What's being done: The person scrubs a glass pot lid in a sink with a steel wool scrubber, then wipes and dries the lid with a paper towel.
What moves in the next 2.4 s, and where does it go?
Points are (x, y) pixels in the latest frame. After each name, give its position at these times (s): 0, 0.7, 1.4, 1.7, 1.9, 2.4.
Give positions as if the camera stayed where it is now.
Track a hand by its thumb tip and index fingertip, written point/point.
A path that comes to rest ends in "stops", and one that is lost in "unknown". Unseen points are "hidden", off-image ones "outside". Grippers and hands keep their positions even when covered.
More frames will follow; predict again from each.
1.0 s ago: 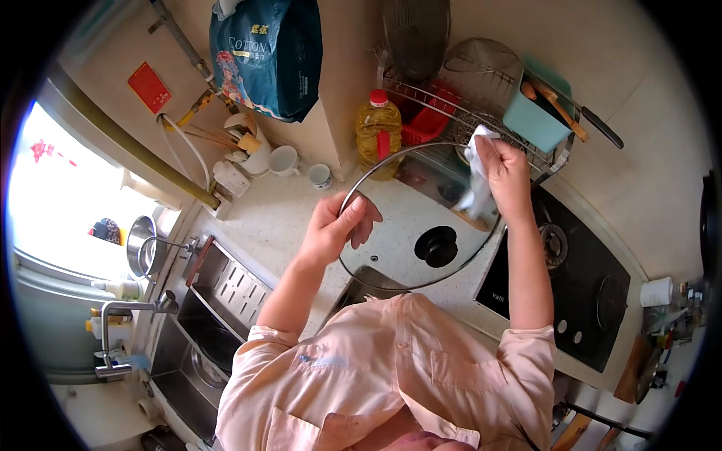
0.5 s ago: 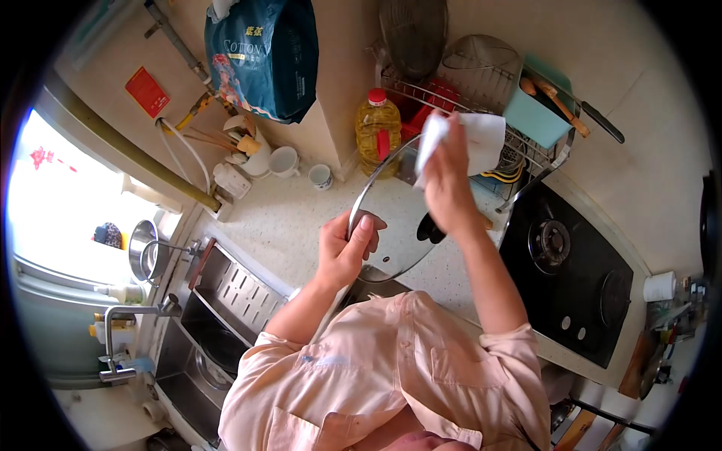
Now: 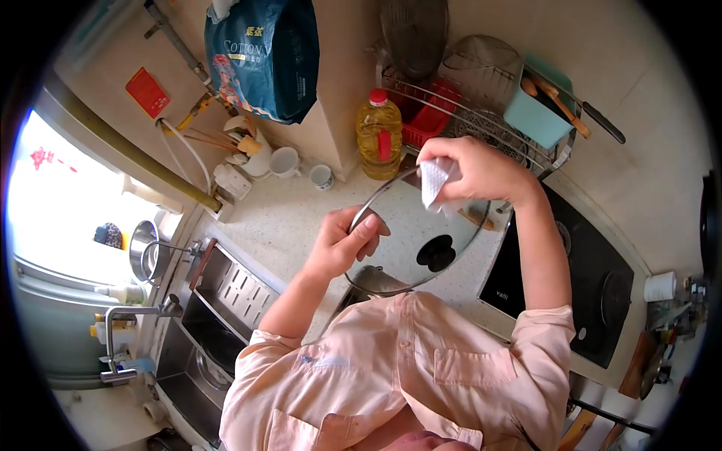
glass pot lid: (417, 229) (432, 242) (425, 206) (422, 202) (419, 206) (414, 207)
white paper towel: (438, 183) (453, 206) (446, 158) (431, 175) (422, 177) (431, 190)
left hand: (375, 216)/(382, 235) (401, 222)/(401, 244) (381, 200)/(393, 216) (380, 198)/(390, 209) (381, 204)/(389, 214) (359, 212)/(374, 224)
right hand: (436, 202)/(422, 170) (444, 220)/(434, 199) (424, 200)/(423, 176) (416, 198)/(409, 181) (416, 197)/(418, 160) (404, 221)/(403, 207)

